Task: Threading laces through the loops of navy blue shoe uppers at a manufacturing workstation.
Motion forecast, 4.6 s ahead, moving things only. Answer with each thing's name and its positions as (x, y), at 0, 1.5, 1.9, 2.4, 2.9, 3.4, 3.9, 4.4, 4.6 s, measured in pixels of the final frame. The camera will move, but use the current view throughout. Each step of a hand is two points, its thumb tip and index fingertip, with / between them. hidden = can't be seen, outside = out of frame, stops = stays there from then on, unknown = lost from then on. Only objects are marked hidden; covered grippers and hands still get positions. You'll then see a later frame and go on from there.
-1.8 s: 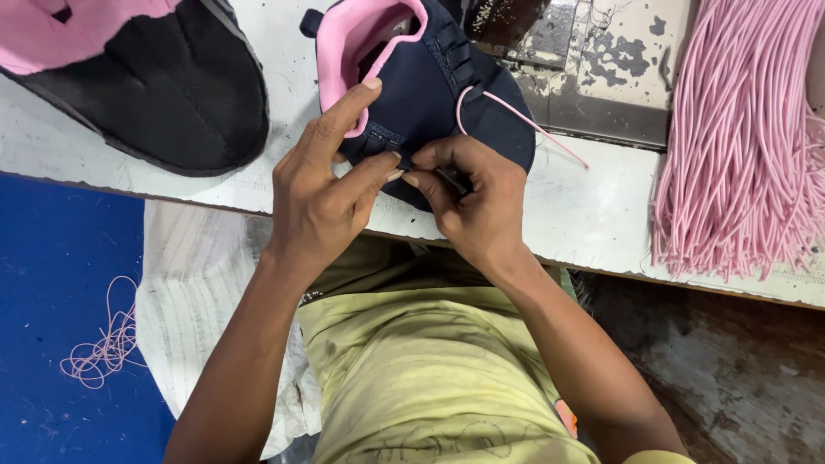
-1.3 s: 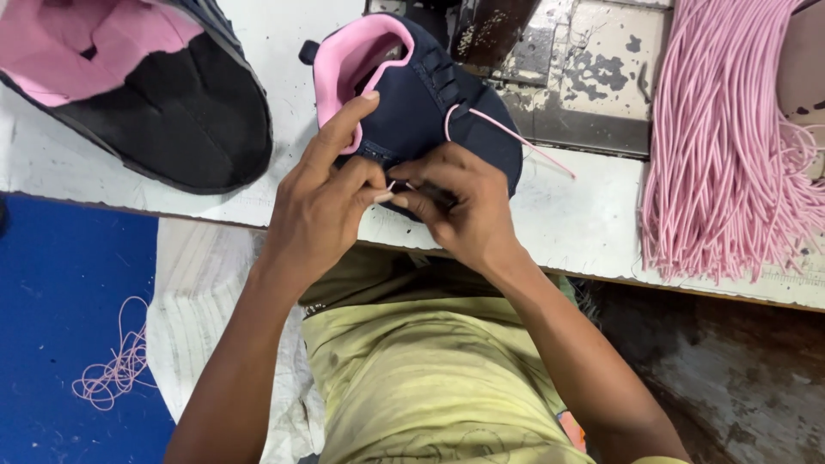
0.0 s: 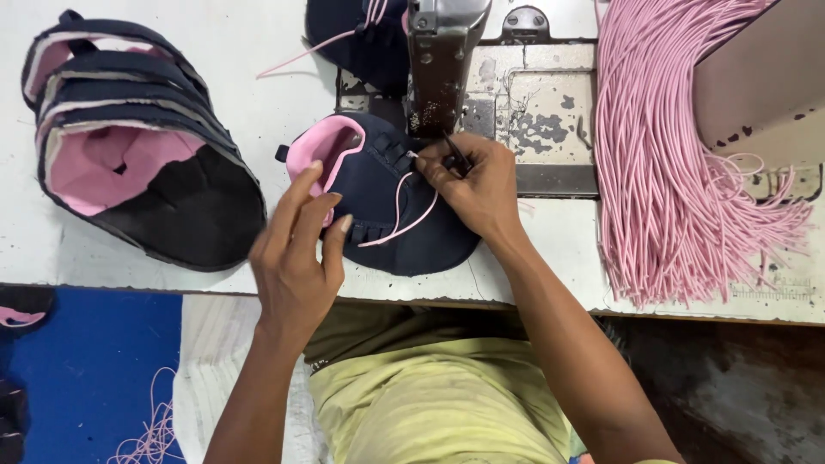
navy shoe upper with pink lining: (384, 196) (394, 207) (384, 204) (365, 179) (377, 181) (386, 191) (365, 176) stops
pink lace: (400, 222) (401, 227) (386, 191) (382, 164) (384, 178) (389, 186) (385, 175) stops
black thread snips: (456, 157) (439, 161) (477, 138) (407, 218) (370, 273) (330, 282) (404, 230) stops
left hand: (348, 216)/(339, 194) (383, 151)/(380, 148) (370, 145)/(376, 124) (315, 163)/(330, 152) (332, 241)/(329, 219) (332, 237)/(325, 219) (346, 233)/(337, 217) stops
right hand: (432, 166)/(427, 159) (395, 170)/(401, 148) (422, 145)/(429, 138) (365, 223)/(358, 214) (358, 251)/(335, 245) (345, 271)/(314, 253) (374, 227)/(366, 219) (391, 241)/(368, 225) (386, 235)/(368, 222)

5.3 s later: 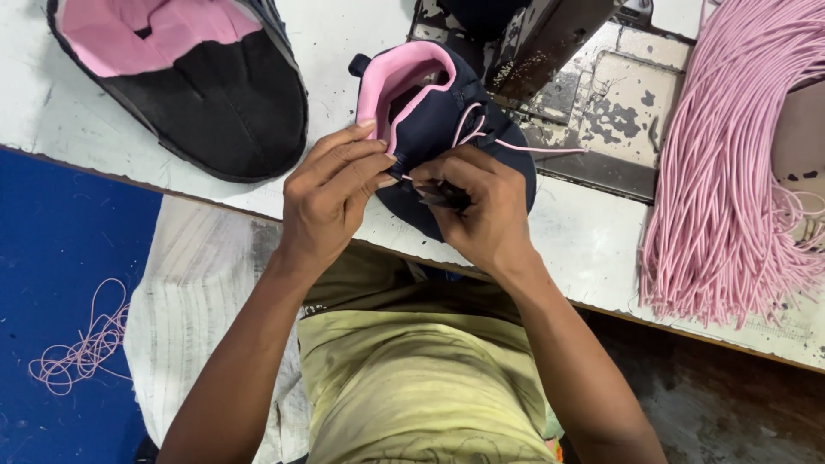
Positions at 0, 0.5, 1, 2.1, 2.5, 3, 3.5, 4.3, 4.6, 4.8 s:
navy shoe upper with pink lining: (441, 131) (446, 136) (453, 151) (423, 178) (423, 176) (459, 226) (574, 205) (538, 191) (541, 188) (545, 186)
pink lace: (473, 129) (477, 133) (457, 162) (420, 178) (419, 179) (474, 222) (603, 166) (575, 140) (580, 127) (585, 134)
black thread snips: (446, 196) (442, 191) (512, 184) (469, 110) (469, 114) (550, 170) hidden hidden hidden outside
left hand: (388, 174)/(392, 155) (384, 171)/(376, 165) (401, 165)/(407, 128) (384, 166)/(381, 160) (391, 158)/(380, 161) (453, 168)/(436, 124) (577, 92)/(589, 5) (546, 58)/(586, 31) (547, 48)/(578, 30) (558, 55)/(589, 30)
right hand: (436, 197)/(420, 175) (402, 183)/(411, 169) (454, 180)/(459, 176) (425, 143)/(431, 111) (414, 154)/(433, 111) (496, 175)/(516, 137) (642, 111)/(660, 57) outside outside outside

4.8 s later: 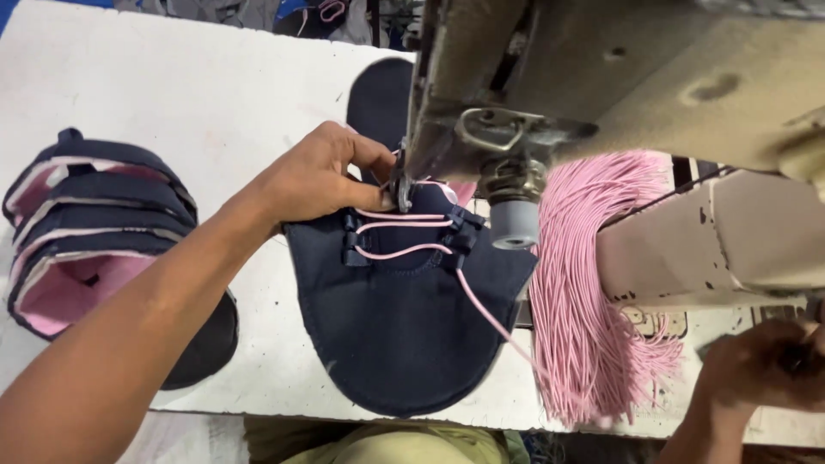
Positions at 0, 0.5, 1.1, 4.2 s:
navy shoe upper with pink lining: (405, 286) (411, 284) (414, 283) (304, 166)
pink lace: (419, 247) (424, 246) (432, 252) (295, 187)
black thread snips: (793, 358) (681, 342) (515, 317) hidden
left hand: (383, 207)/(398, 191) (381, 210)/(400, 196) (441, 172)/(458, 177) (319, 145)/(344, 125)
right hand: (809, 330)/(800, 335) (726, 286)/(734, 261) (485, 303)/(482, 280) (639, 449)/(650, 444)

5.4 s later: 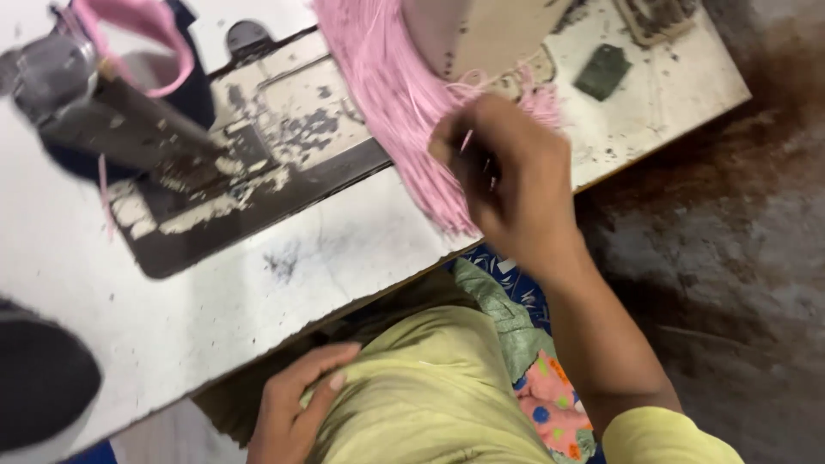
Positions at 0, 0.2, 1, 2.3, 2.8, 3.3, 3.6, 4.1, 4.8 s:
navy shoe upper with pink lining: (39, 380) (39, 380) (39, 380) (293, 257) (278, 267) (281, 270) (284, 264) (296, 262) (283, 227)
pink lace: (462, 142) (318, 221) (340, 293) (313, 302) (301, 295) (298, 305) (291, 306) (304, 301) (250, 297)
black thread snips: (487, 170) (354, 337) (352, 173) (326, 260) (312, 246) (298, 246) (291, 244) (300, 244) (269, 286)
left hand: (342, 373)/(351, 352) (282, 318)/(309, 263) (305, 345)/(313, 333) (207, 285)/(183, 262) (220, 277)/(205, 252) (218, 278)/(205, 252) (219, 273)/(207, 249) (247, 287)/(238, 274) (163, 279)/(148, 260)
right hand: (460, 151)/(449, 144) (386, 331)/(340, 317) (329, 179)/(314, 172) (287, 290)/(290, 287) (281, 271)/(284, 274) (276, 274)/(281, 276) (256, 277)/(263, 270) (274, 274)/(275, 271) (246, 316)/(237, 310)

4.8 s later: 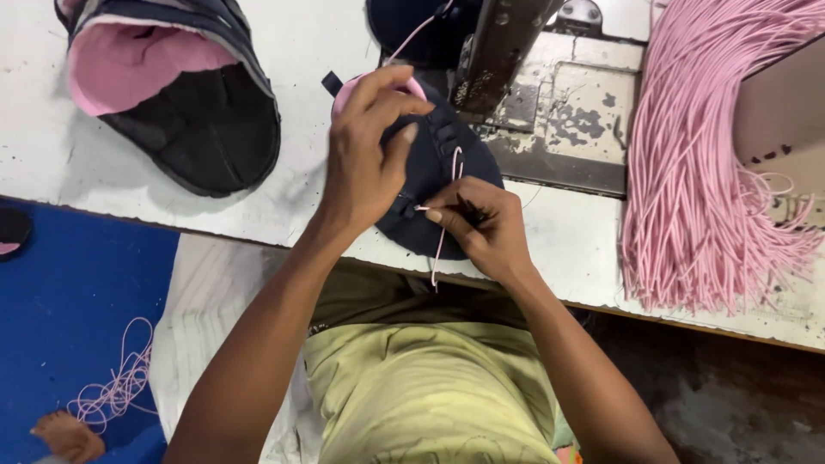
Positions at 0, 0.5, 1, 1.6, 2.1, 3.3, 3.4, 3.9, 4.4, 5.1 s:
navy shoe upper with pink lining: (425, 168) (415, 162) (414, 157) (417, 176) (412, 175) (430, 197) (425, 195) (434, 181) (414, 159) (417, 153)
pink lace: (449, 206) (448, 195) (446, 169) (446, 225) (452, 197) (447, 200) (451, 194) (458, 172) (437, 147) (439, 147)
black thread snips: (470, 210) (463, 221) (439, 217) (541, 242) (498, 158) (481, 164) (481, 162) (559, 131) (444, 199) (427, 201)
left hand: (409, 141)/(420, 120) (384, 214)/(385, 195) (387, 207)/(387, 197) (389, 191)/(379, 161) (394, 195)/(388, 167) (428, 151)/(432, 129) (436, 149)/(438, 136) (420, 109)/(422, 97) (345, 164)/(359, 147) (371, 193)/(363, 173)
right hand: (432, 218)/(432, 208) (430, 219)/(428, 211) (406, 217)/(406, 205) (474, 244)/(478, 239) (470, 157)/(469, 156) (446, 163)/(455, 155) (445, 161)/(453, 152) (499, 123)/(506, 129) (403, 197)/(400, 189) (397, 202)/(395, 191)

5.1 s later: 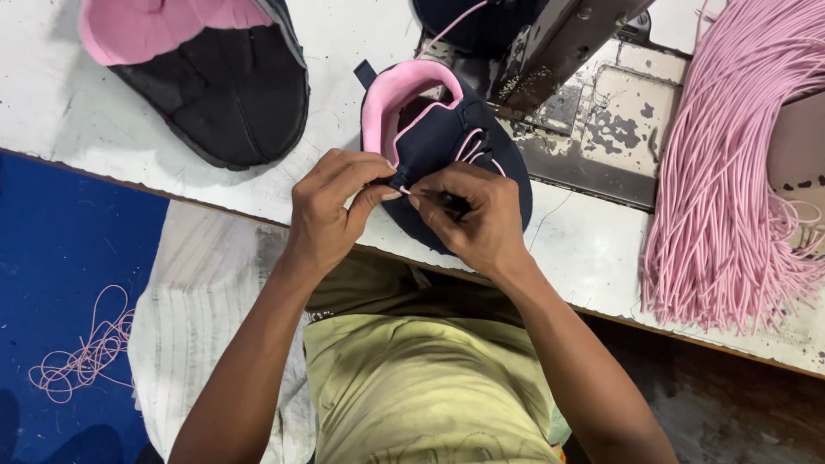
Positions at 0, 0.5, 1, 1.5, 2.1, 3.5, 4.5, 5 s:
navy shoe upper with pink lining: (441, 152) (450, 150) (460, 169) (438, 173) (440, 184) (495, 243) (540, 173) (538, 176)
pink lace: (470, 150) (478, 149) (484, 167) (442, 194) (445, 195) (521, 238) (577, 146) (584, 138)
black thread snips: (451, 204) (447, 201) (426, 228) (504, 185) (485, 147) (602, 172) outside hidden
left hand: (391, 188)/(387, 168) (396, 193)/(386, 179) (403, 177)/(396, 161) (427, 204)/(430, 171) (420, 188)/(413, 179) (496, 165)/(501, 103) (543, 56)/(585, 1) (541, 64)/(584, 31)
right hand: (420, 201)/(419, 190) (417, 199)/(420, 185) (427, 225)/(407, 212) (455, 186)/(460, 182) (456, 140)/(457, 113) (538, 193)/(570, 158) outside unknown

